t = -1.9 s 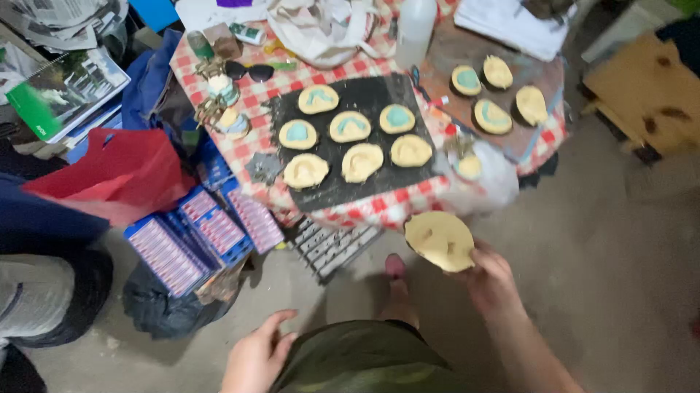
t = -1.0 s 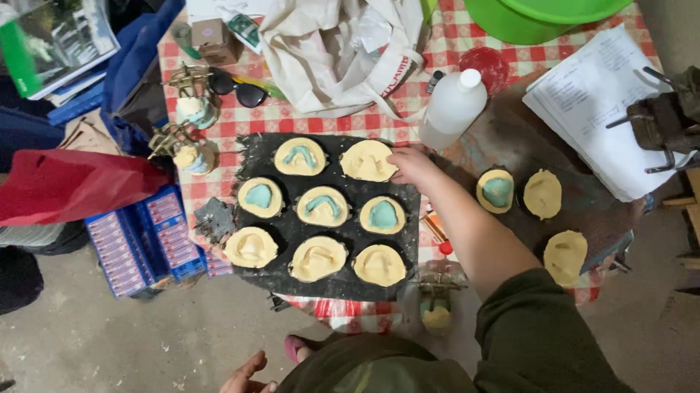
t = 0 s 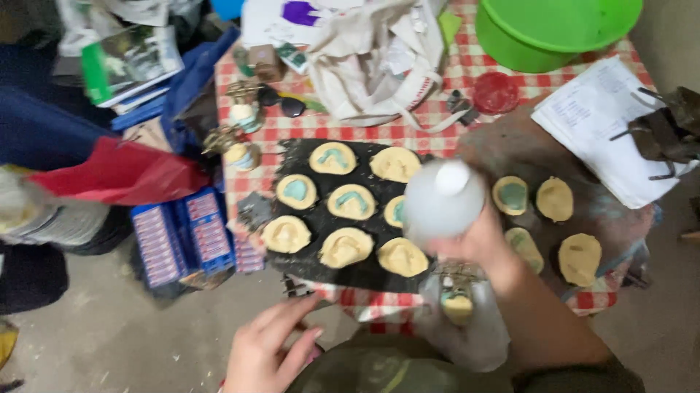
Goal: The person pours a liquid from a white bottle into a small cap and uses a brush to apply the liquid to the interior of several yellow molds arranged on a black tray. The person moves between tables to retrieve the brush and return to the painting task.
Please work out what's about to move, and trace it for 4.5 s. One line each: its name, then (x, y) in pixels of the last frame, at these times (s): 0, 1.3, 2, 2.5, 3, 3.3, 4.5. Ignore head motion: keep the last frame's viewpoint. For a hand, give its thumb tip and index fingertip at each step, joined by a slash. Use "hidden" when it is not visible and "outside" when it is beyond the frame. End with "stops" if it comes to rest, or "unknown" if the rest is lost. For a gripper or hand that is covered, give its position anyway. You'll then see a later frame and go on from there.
white plastic bottle: (443, 204) outside outside outside outside outside outside
small white bottle cap: (452, 177) hidden outside outside outside outside outside
left hand: (317, 332)/(316, 302) outside outside outside outside outside outside
right hand: (426, 240)/(457, 171) outside outside outside outside outside outside

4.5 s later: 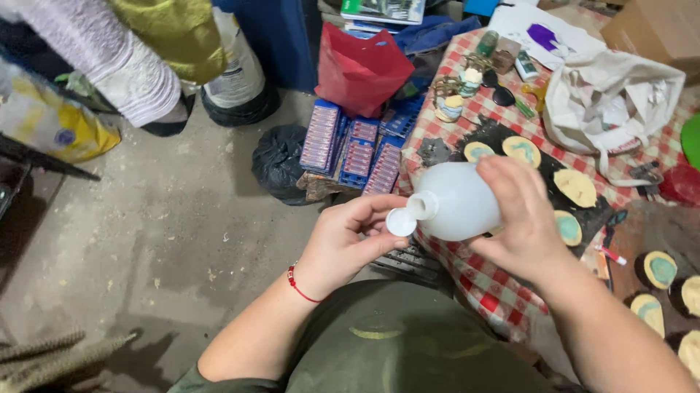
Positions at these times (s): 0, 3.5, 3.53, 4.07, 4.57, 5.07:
white plastic bottle: (459, 201) outside outside hidden hidden hidden
small white bottle cap: (400, 222) (363, 307) (362, 307) outside outside outside
blue-handled paintbrush: hidden outside outside (288, 137) outside outside
right hand: (460, 224)/(482, 167) (691, 220)/(662, 216) (679, 209)/(653, 207) (268, 164)/(263, 174) outside outside

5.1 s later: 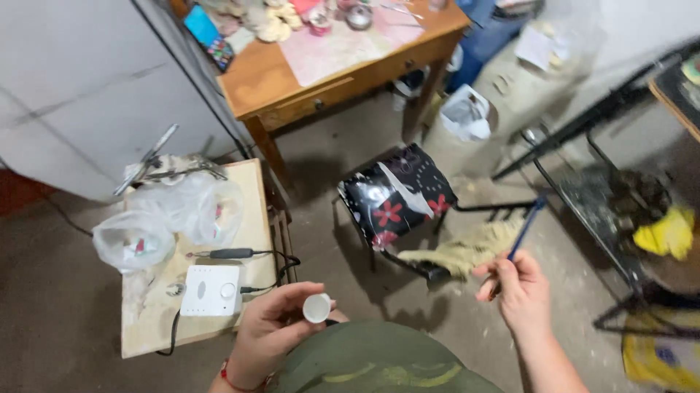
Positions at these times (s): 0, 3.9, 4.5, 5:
small white bottle cap: (317, 308) hidden (228, 163) outside
blue-handled paintbrush: (517, 245) (372, 30) (292, 81) (150, 268)
right hand: (501, 260)/(499, 265) (359, 30)/(374, 23) (269, 86)/(258, 75) (137, 307)/(143, 317)

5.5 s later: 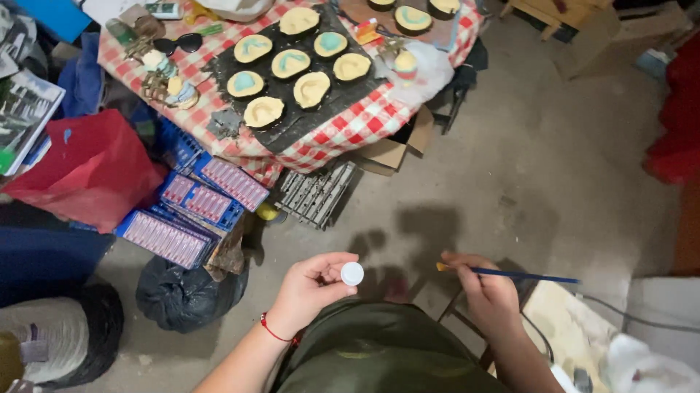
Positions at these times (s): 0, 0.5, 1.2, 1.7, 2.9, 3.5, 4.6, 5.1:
small white bottle cap: (352, 273) (392, 159) (381, 92) (384, 83) (394, 62) (377, 84) (390, 91) (392, 88)
blue-handled paintbrush: (506, 273) (528, 130) (409, 69) (426, 64) outside (386, 32) (343, 25) (353, 20)
metal articulator with dental cast: (400, 59) (400, 59) (396, 58) (413, 53) (407, 8) stops
left hand: (355, 293)/(354, 260) (401, 171)/(387, 147) (388, 101)/(379, 84) (393, 90)/(381, 77) (408, 63)/(387, 57) (388, 85)/(371, 79) (402, 91)/(384, 85) (403, 89)/(386, 83)
right hand: (463, 266)/(449, 267) (494, 135)/(484, 131) (396, 77)/(397, 57) (412, 69)/(420, 53) (411, 22)/(405, 25) (379, 41)/(376, 45) (338, 40)/(337, 43) (348, 34)/(347, 38)

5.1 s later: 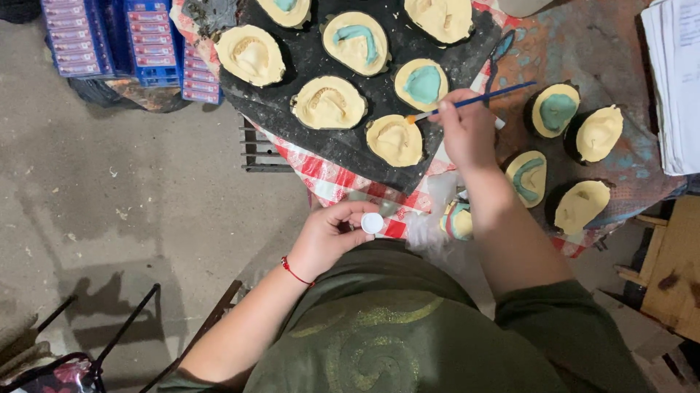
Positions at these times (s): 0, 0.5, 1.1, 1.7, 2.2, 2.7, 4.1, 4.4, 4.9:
small white bottle cap: (372, 223) (376, 227) (379, 223) (379, 201) (377, 200) (375, 212) (378, 220) stops
blue-handled paintbrush: (470, 102) (489, 112) (443, 179) (461, 243) (445, 184) (419, 160) (452, 149) (470, 124) (447, 102)
left hand: (375, 240)/(377, 210) (379, 244)/(380, 214) (382, 240)/(385, 210) (385, 219)/(384, 187) (379, 217)/(380, 187) (377, 229)/(378, 199) (378, 234)/(381, 206) stops
right hand: (446, 104)/(440, 106) (462, 110)/(456, 112) (424, 165)/(420, 158) (427, 230)/(417, 221) (423, 177)/(416, 171) (395, 152)/(391, 149) (431, 156)/(428, 157) (446, 130)/(440, 135) (428, 121)/(429, 123)

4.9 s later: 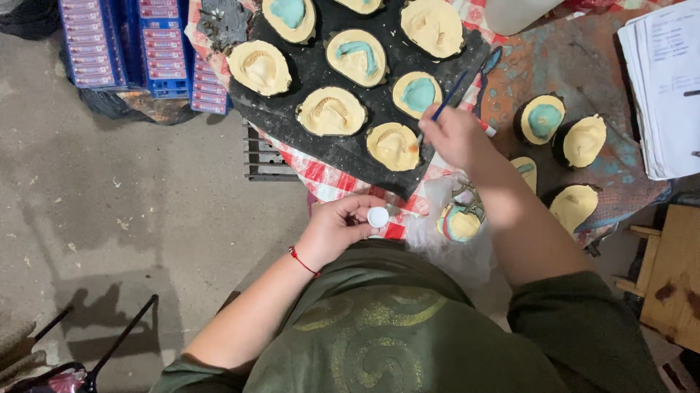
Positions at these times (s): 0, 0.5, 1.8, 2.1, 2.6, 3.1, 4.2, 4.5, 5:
small white bottle cap: (377, 217) (374, 217) (375, 210) (371, 193) (380, 194) (371, 199) (370, 204) stops
blue-handled paintbrush: (441, 108) (428, 109) (472, 115) (465, 159) (433, 225) (421, 128) (426, 148) (433, 144) (436, 149)
left hand: (378, 232)/(381, 203) (376, 231)/(379, 204) (378, 226)/(381, 198) (375, 208)/(372, 180) (384, 211)/(383, 182) (375, 215)/(376, 187) (374, 219)/(376, 193) stops
right hand: (423, 126)/(424, 128) (416, 113)/(416, 113) (447, 114)/(442, 119) (442, 157)/(439, 154) (405, 216)/(396, 212) (405, 134)/(403, 133) (400, 141)/(394, 138) (413, 136)/(407, 134) (413, 135)/(408, 134)

